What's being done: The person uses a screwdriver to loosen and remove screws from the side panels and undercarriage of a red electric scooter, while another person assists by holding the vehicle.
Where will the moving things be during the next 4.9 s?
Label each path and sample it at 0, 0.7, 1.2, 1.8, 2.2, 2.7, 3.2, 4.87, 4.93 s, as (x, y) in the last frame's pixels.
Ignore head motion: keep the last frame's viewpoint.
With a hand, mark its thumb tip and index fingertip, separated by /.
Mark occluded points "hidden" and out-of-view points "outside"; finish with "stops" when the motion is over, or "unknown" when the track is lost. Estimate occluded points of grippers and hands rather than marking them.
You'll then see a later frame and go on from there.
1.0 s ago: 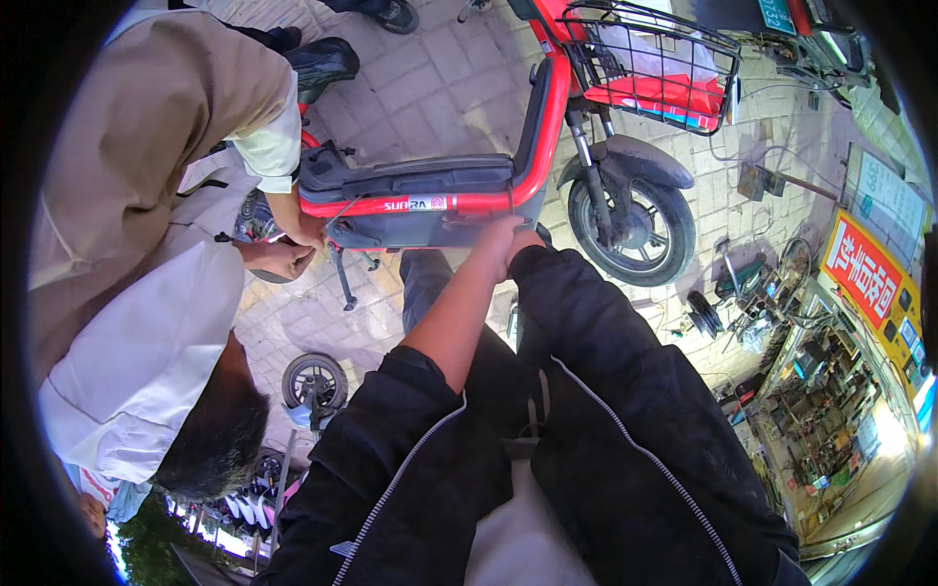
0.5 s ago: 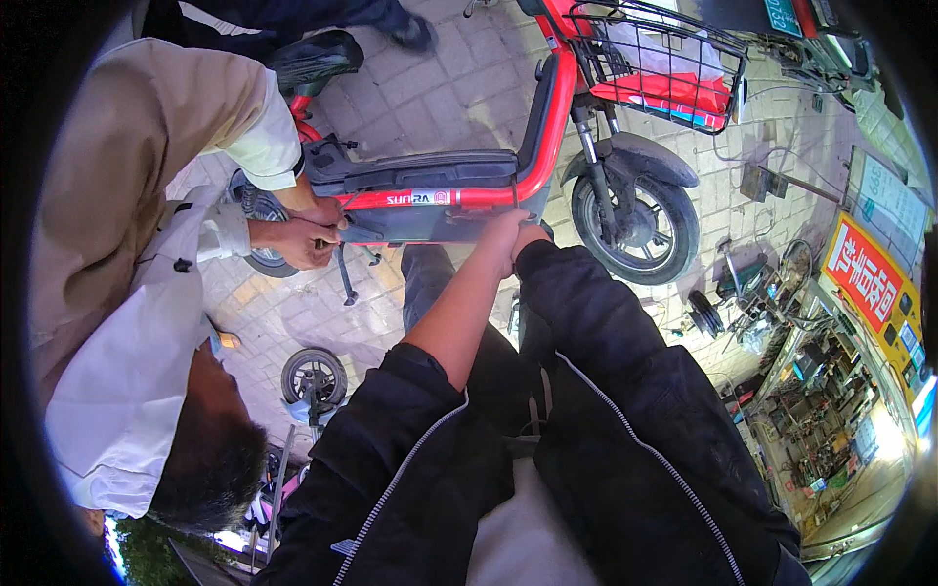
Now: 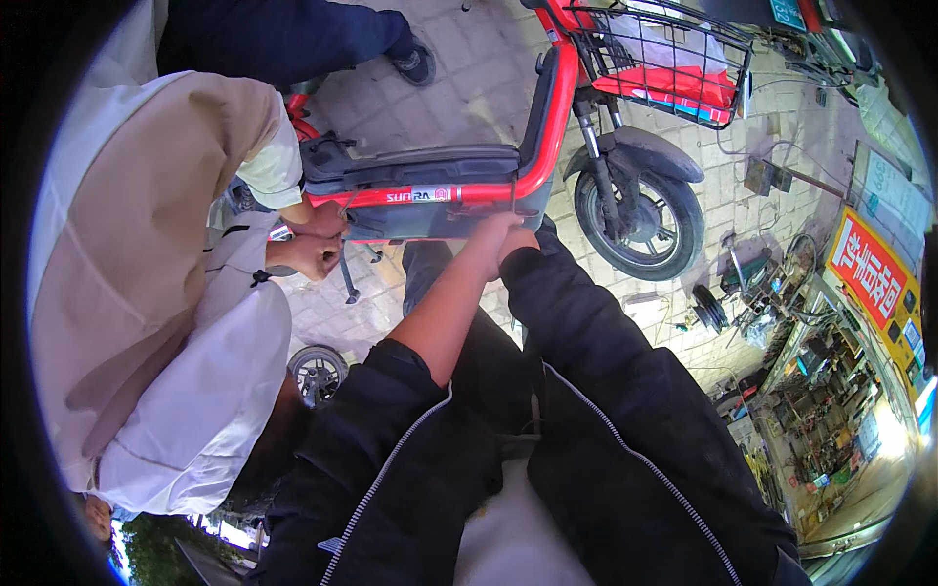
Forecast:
right hand: (506, 240)/(511, 240) (515, 231)/(518, 231) (517, 226)/(524, 224) (511, 231)/(524, 228) (507, 228)/(519, 211) (501, 229)/(522, 219) (507, 220)/(522, 218) (496, 245)/(517, 232) (495, 247)/(517, 234)

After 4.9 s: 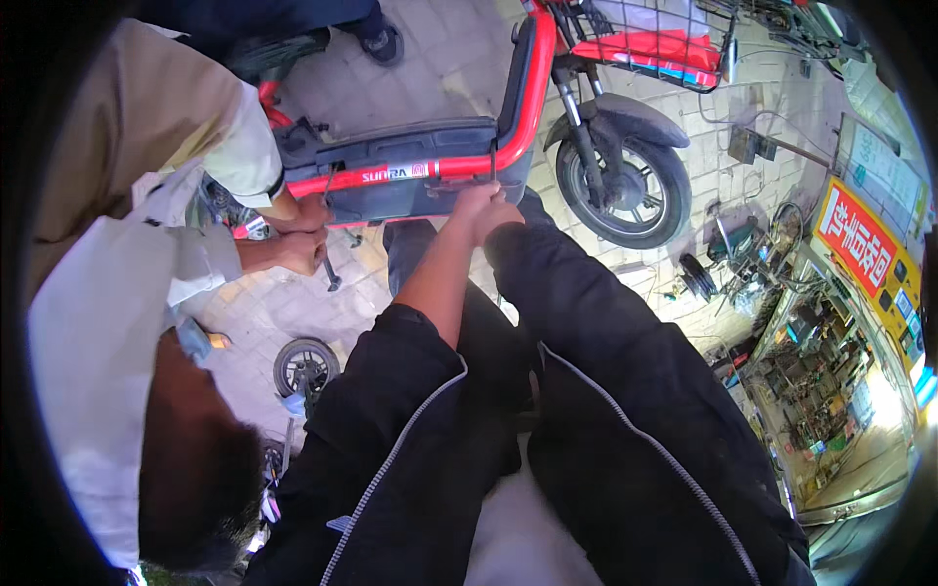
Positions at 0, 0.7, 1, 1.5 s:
right hand: (476, 225)/(497, 210) (477, 213)/(488, 207) (487, 195)/(493, 200) (479, 215)/(495, 207)

